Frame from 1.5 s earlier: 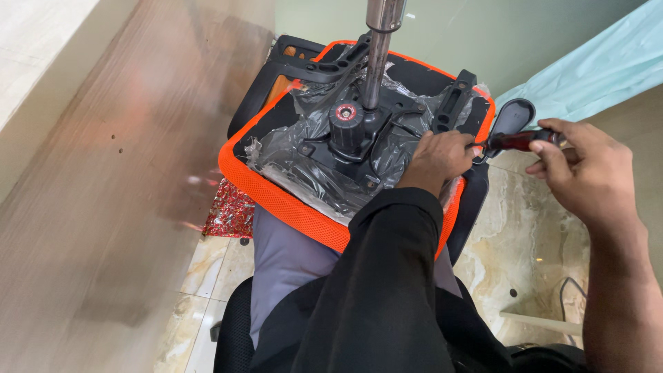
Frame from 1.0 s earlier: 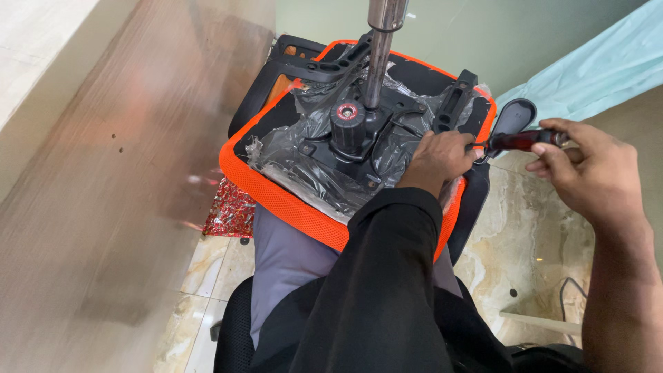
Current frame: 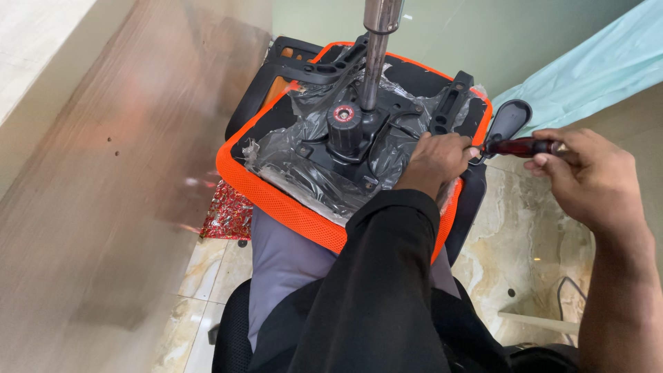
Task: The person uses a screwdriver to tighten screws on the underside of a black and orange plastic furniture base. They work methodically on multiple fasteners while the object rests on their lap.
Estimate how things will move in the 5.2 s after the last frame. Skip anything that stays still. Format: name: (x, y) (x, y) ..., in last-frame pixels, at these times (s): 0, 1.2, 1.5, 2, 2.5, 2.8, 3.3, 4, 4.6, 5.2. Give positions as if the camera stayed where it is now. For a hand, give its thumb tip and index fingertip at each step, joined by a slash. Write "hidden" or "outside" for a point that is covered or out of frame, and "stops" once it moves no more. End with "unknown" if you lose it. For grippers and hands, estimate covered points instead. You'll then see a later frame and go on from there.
red and black screwdriver: (515, 147) (515, 144) (517, 146) (517, 144) (516, 137) (519, 133) (530, 105) (441, 96) (441, 104) (448, 111)
left hand: (478, 150)/(468, 145) (481, 151)/(474, 143) (479, 149)/(473, 148) (478, 151)/(471, 146) (474, 147)/(468, 142) (475, 151)/(467, 144) (395, 153)/(395, 133) (382, 112)/(382, 103) (390, 118)/(396, 111) (394, 123)/(401, 113)
right hand: (542, 159)/(541, 142) (541, 140)/(549, 133) (546, 146)/(544, 135) (548, 141)/(559, 129) (545, 126)/(554, 117) (530, 126)/(551, 115) (553, 102)/(589, 83) (454, 80)/(474, 67) (446, 90)/(463, 74) (460, 95)/(474, 81)

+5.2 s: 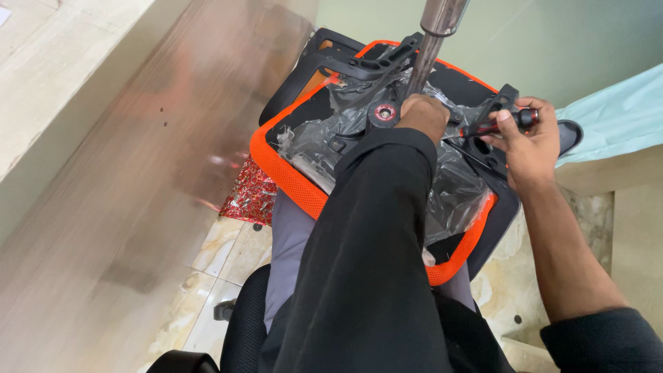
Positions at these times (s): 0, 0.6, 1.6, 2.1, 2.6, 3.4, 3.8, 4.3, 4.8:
red and black screwdriver: (486, 127) (476, 130) (475, 144) (482, 145) (471, 146) (464, 144) (476, 137) (469, 143) (473, 143)
left hand: (426, 132)/(434, 124) (416, 161)/(423, 148) (433, 151)/(440, 141) (435, 145)/(439, 140) (441, 152)/(436, 147) (429, 146)/(437, 138) (428, 150)/(437, 137) (427, 150)/(433, 145) (424, 155)/(432, 145)
right hand: (502, 114)/(518, 100) (483, 129)/(503, 108) (486, 146)/(496, 132) (498, 157)/(495, 137) (485, 158)/(480, 137) (477, 143)/(481, 137) (491, 121)/(491, 123) (479, 148)/(477, 134) (488, 153)/(482, 134)

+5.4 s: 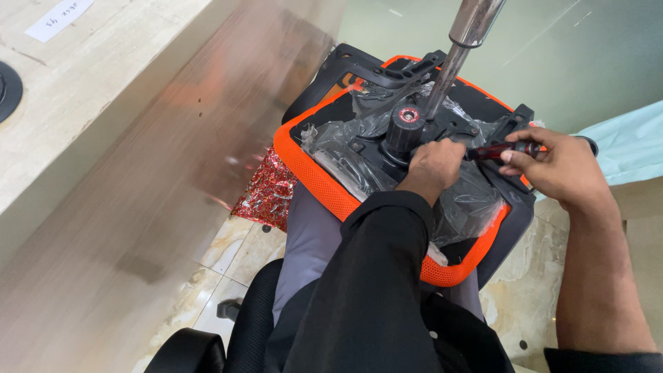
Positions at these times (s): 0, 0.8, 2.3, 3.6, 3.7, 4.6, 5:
right hand: (507, 156)/(509, 143) (505, 164)/(510, 139) (491, 166)/(491, 141) (512, 150)/(511, 164) (513, 150)/(512, 156) (523, 140)/(524, 139) (517, 149)/(513, 134)

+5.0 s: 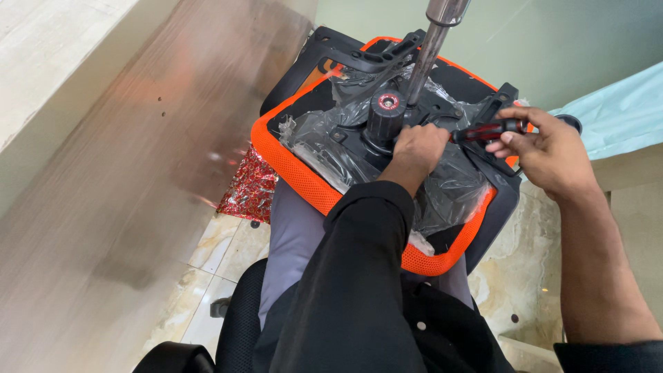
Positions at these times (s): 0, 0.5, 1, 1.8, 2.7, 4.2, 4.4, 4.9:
red and black screwdriver: (483, 132) (480, 135) (480, 136) (480, 143) (477, 140) (478, 145) (473, 141) (472, 139)
right hand: (502, 131)/(498, 116) (506, 139)/(499, 121) (499, 147)/(504, 124) (505, 130)/(509, 145) (504, 134)/(511, 142) (503, 139)/(507, 140) (507, 148)/(501, 129) (498, 142)/(495, 126)

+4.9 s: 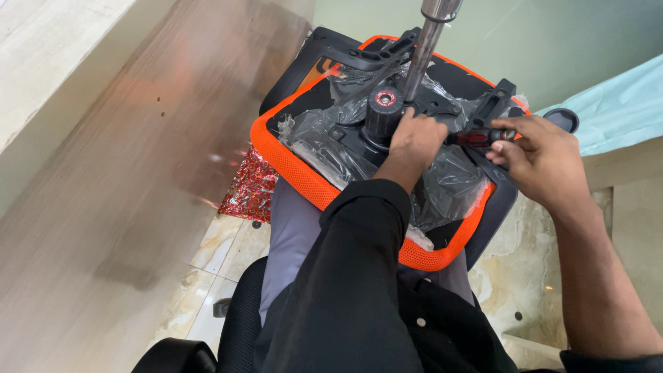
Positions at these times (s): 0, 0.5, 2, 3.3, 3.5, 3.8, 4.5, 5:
left hand: (435, 141)/(438, 136) (443, 142)/(453, 125) (454, 148)/(450, 139) (450, 147)/(443, 137) (450, 147)/(446, 136) (448, 141)/(447, 136) (445, 150)/(445, 141) (443, 146)/(446, 135)
right hand: (501, 140)/(498, 124) (502, 137)/(505, 111) (496, 155)/(496, 130) (501, 128)/(501, 125) (499, 149)/(496, 128) (501, 120)/(505, 125) (491, 152)/(493, 134) (504, 145)/(500, 125)

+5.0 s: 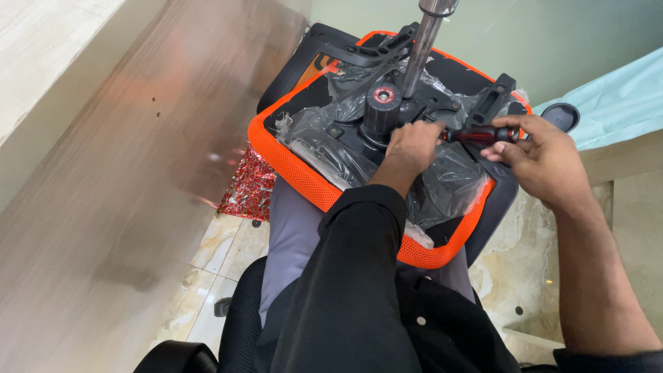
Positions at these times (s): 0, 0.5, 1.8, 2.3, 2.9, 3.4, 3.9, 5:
right hand: (498, 143)/(494, 123) (489, 144)/(487, 122) (492, 123)/(499, 123) (487, 131)/(492, 128) (499, 139)/(493, 120) stops

